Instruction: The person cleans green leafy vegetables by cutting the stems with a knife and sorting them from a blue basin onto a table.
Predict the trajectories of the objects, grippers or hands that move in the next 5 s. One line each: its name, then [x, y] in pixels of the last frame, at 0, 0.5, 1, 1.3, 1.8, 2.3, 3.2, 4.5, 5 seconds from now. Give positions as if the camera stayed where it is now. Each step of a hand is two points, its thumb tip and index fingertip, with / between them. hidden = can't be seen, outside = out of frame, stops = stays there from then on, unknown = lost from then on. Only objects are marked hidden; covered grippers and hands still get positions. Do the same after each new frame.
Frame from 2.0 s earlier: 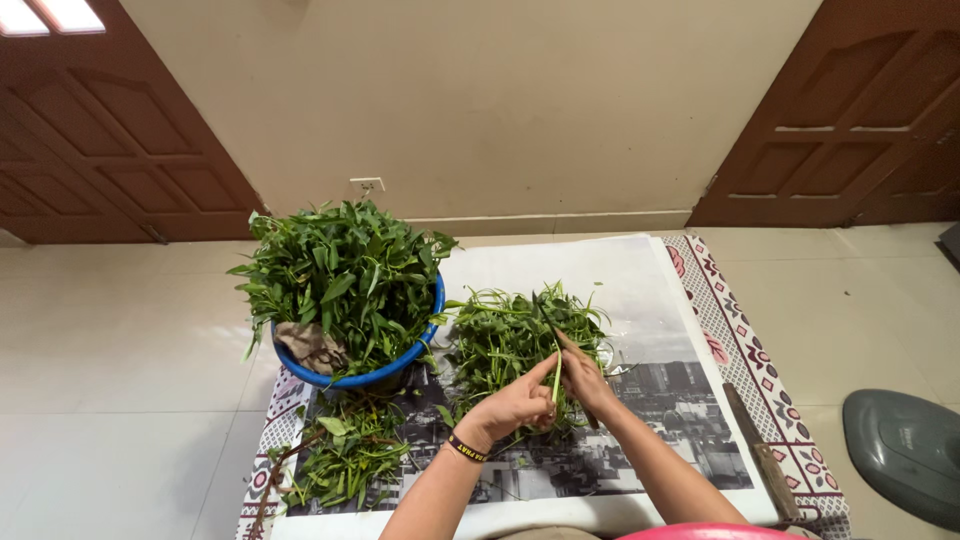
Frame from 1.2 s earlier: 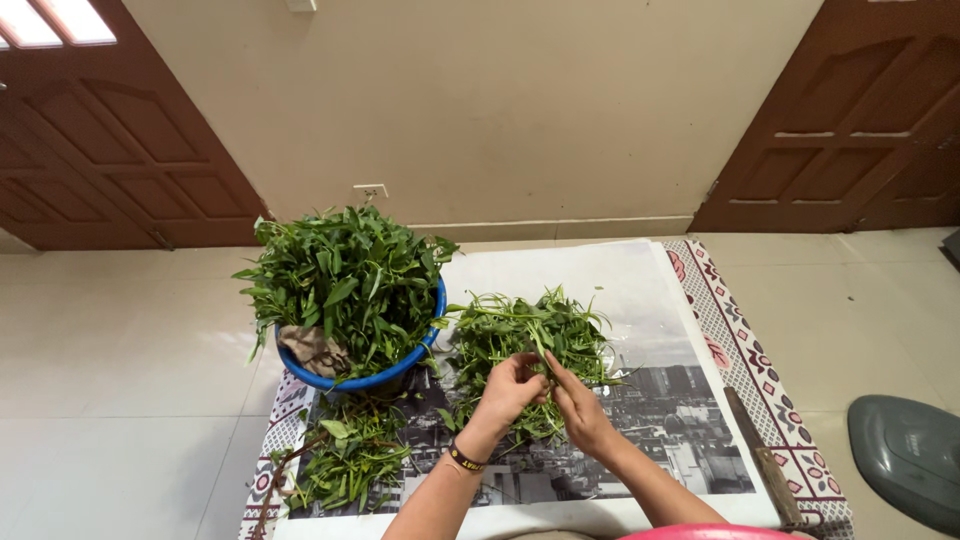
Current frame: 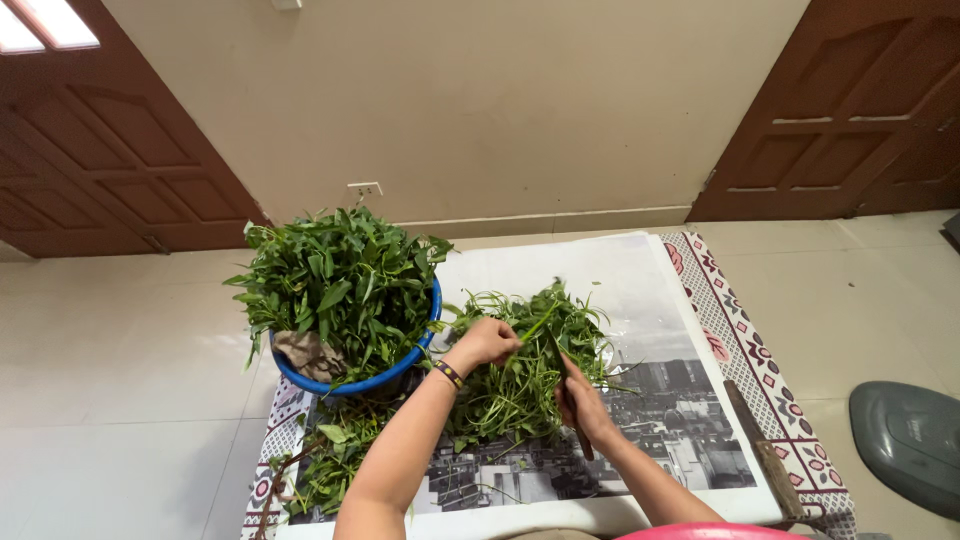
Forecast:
dark-bladed kitchen knife: [567, 387] [542, 389] [544, 388] [551, 374] [561, 378] [573, 371] [547, 380] [544, 373] [584, 362]
green vegetable stem: [535, 326] [542, 344] [547, 349] [551, 350] [552, 357] [563, 354] [533, 364] [535, 374] hidden
left hand: [517, 344]/[513, 345] [535, 347]/[532, 355] [538, 374]/[543, 371] [546, 371]/[550, 365] [552, 388]/[551, 354] [545, 399]/[556, 380] [534, 385]/[527, 348] [530, 377]/[523, 340] [524, 367]/[520, 358]
right hand: [566, 381]/[559, 353] [551, 407]/[542, 365] [554, 410]/[547, 367] [561, 395]/[558, 356] [556, 369]/[557, 337] [573, 338]/[561, 355] [543, 370]/[538, 341] [546, 360]/[534, 346] [571, 362]/[583, 323]

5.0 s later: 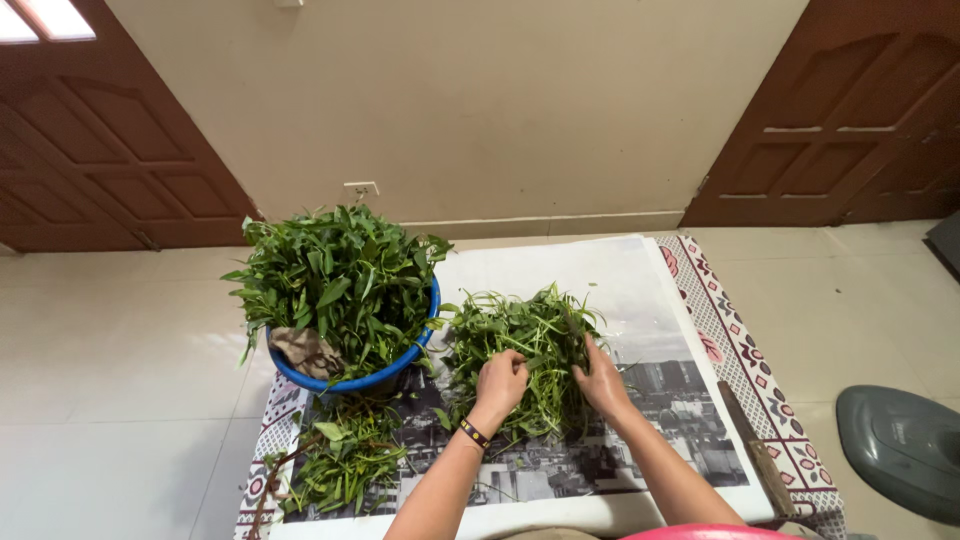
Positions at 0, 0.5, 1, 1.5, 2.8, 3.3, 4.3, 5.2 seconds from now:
dark-bladed kitchen knife: [583, 361] [575, 338] [573, 337] [547, 373] [564, 396] [552, 380] [578, 373] [556, 367]
green vegetable stem: [534, 363] [559, 398] [561, 397] [532, 338] [534, 350] [543, 358] hidden hidden
small leafy sprig: hidden hidden hidden hidden hidden hidden [415, 330] [533, 361]
left hand: [523, 366]/[519, 357] [546, 389]/[554, 397] [562, 405]/[557, 409] [527, 346]/[531, 343] [525, 355]/[529, 346] [538, 367]/[539, 357] [412, 332]/[410, 331] [526, 356]/[527, 354]
right hand: [571, 362]/[583, 322] [556, 342]/[570, 307] [556, 342]/[570, 307] [556, 392]/[550, 352] [561, 377]/[547, 354] [550, 379]/[542, 348] [578, 361]/[573, 338] [536, 371]/[557, 323]

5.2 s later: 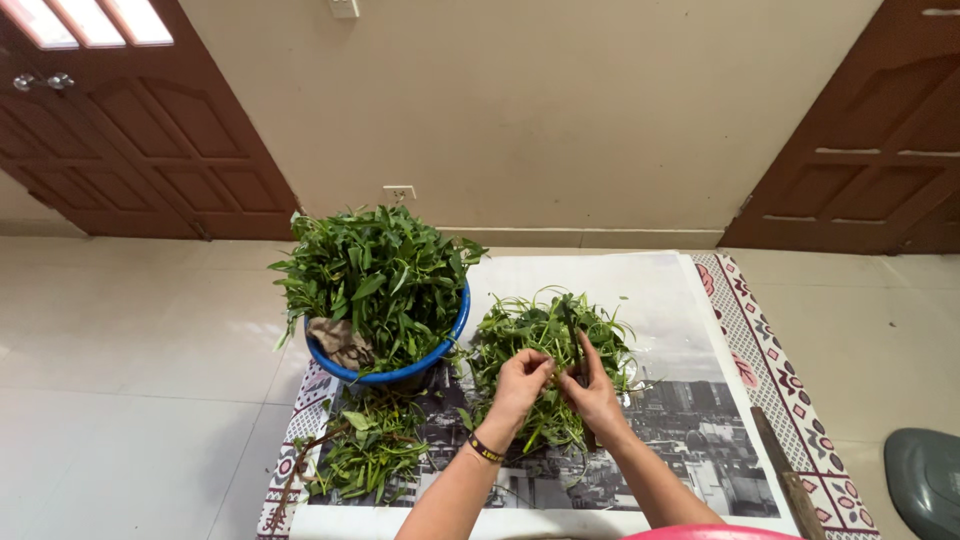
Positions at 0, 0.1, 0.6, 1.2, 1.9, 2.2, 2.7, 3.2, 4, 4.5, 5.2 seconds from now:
dark-bladed kitchen knife: [582, 375] [586, 370] [603, 362] [602, 369] [589, 364] [597, 348] [608, 348] [558, 396] [556, 391] [573, 392] [564, 398]
green vegetable stem: hidden hidden hidden hidden hidden hidden [575, 379] [546, 359] [552, 368] [562, 366] [548, 367]
left hand: [552, 362]/[553, 361] [551, 378]/[551, 378] [432, 422]/[431, 416] [484, 326]/[487, 324] [468, 418]/[461, 405] [569, 418]/[565, 404] [570, 400]/[565, 397] [537, 355]/[538, 360] [544, 375]/[548, 370] [561, 390]/[563, 361] [536, 370]/[543, 364]
right hand: [562, 378]/[585, 332] [565, 373]/[588, 335] [583, 362]/[610, 327] [580, 372]/[604, 337] [569, 365]/[592, 333] [576, 347]/[598, 318] [592, 341]/[602, 322] [571, 411]/[557, 374] [567, 405]/[558, 363] [576, 385]/[568, 356] [565, 408]/[558, 375]

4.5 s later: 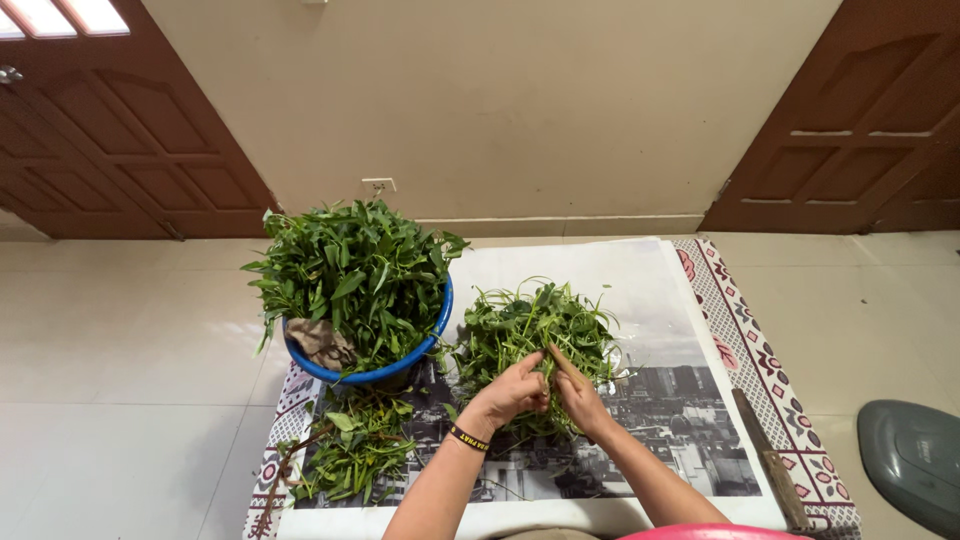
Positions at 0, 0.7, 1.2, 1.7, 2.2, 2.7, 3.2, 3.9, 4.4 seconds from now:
dark-bladed kitchen knife: [558, 382] [549, 390] [546, 385] [543, 390] [551, 378] [587, 386] [596, 386] [572, 367] [567, 372]
left hand: [546, 382]/[547, 353] [521, 362]/[528, 355] [532, 367]/[539, 363] [529, 373]/[536, 365] [535, 373]/[541, 366] [547, 380]/[558, 373] [524, 329]/[524, 331] [530, 340]/[515, 340] [519, 341]/[522, 345]
right hand: [561, 376]/[553, 347] [550, 400]/[542, 367] [553, 395]/[545, 356] [552, 404]/[544, 362] [555, 390]/[549, 351] [578, 366]/[579, 336] [587, 361]/[589, 333] [576, 353]/[562, 336] [563, 351]/[558, 380]

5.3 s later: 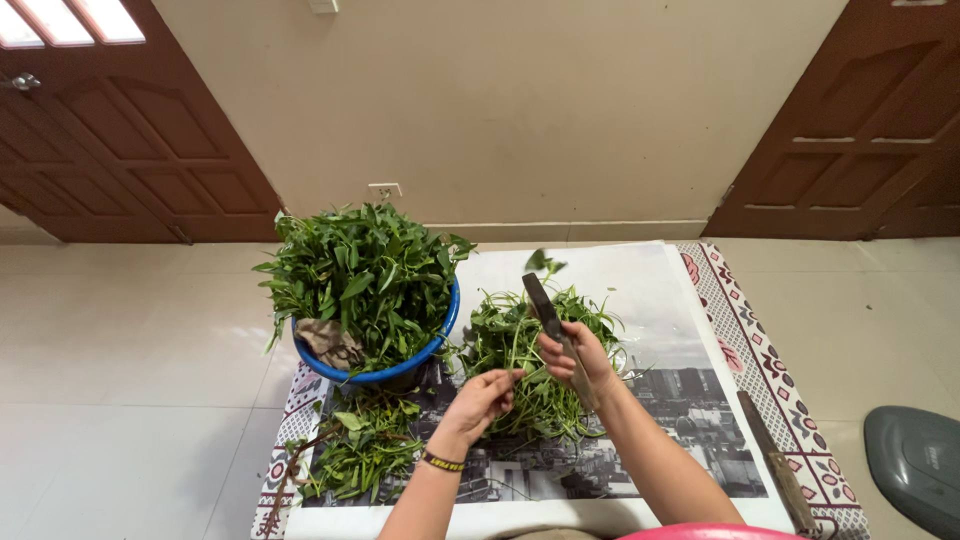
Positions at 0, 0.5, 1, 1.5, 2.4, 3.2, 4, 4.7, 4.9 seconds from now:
dark-bladed kitchen knife: [561, 341] [549, 413] [544, 401] [548, 396] [580, 357] [573, 350] [557, 376] [571, 370] [575, 396]
thin stem with leafy tip: [534, 320] [523, 361] [529, 371] [535, 374] [544, 324] hidden hidden hidden hidden
green vegetable stem: hidden hidden hidden hidden hidden [556, 372] [541, 338] [553, 359] [548, 351]
left hand: [509, 378]/[521, 377] [515, 377]/[519, 369] [527, 395]/[529, 375] [532, 398]/[534, 375] [534, 362]/[529, 312] [554, 383]/[551, 384] [540, 359]/[542, 356] [550, 380]/[560, 362] [535, 352]/[538, 348]
right hand: [559, 324]/[532, 313] [538, 410]/[530, 375] [536, 400]/[533, 373] [541, 395]/[537, 369] [562, 331]/[557, 314] [554, 352]/[566, 317] [564, 386]/[556, 349] [571, 353]/[555, 353] [565, 379]/[562, 348]

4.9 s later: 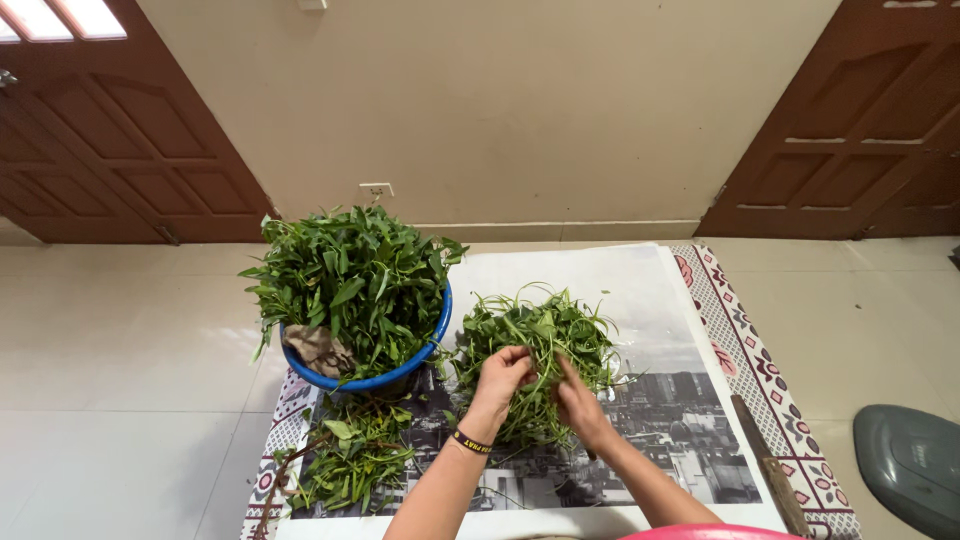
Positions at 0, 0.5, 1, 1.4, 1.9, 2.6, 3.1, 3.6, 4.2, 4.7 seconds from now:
dark-bladed kitchen knife: [570, 401] [558, 391] [571, 391] [602, 378] [580, 375] [566, 385] [542, 386] [548, 388] [557, 392] [581, 399]
green vegetable stem: [543, 355] [546, 364] [554, 379] hidden hidden hidden hidden hidden hidden hidden
green vegetable stem: hidden hidden hidden hidden [465, 323] [537, 355] [533, 348] [543, 367] [553, 382] [568, 383]
left hand: [529, 357]/[533, 352] [540, 381]/[546, 356] [553, 423]/[550, 369] [453, 356]/[456, 345] [459, 334]/[460, 337] [533, 361]/[537, 363] [521, 339]/[531, 341] [536, 352]/[545, 355] [552, 389]/[556, 390] [558, 404]/[567, 381]
right hand: [560, 384]/[556, 353] [556, 379]/[547, 349] [556, 362]/[547, 355] [583, 357]/[596, 327] [575, 365]/[565, 339] [566, 376]/[551, 349] [551, 404]/[543, 362] [557, 405]/[551, 365] [564, 402]/[556, 368] [571, 374]/[564, 354]

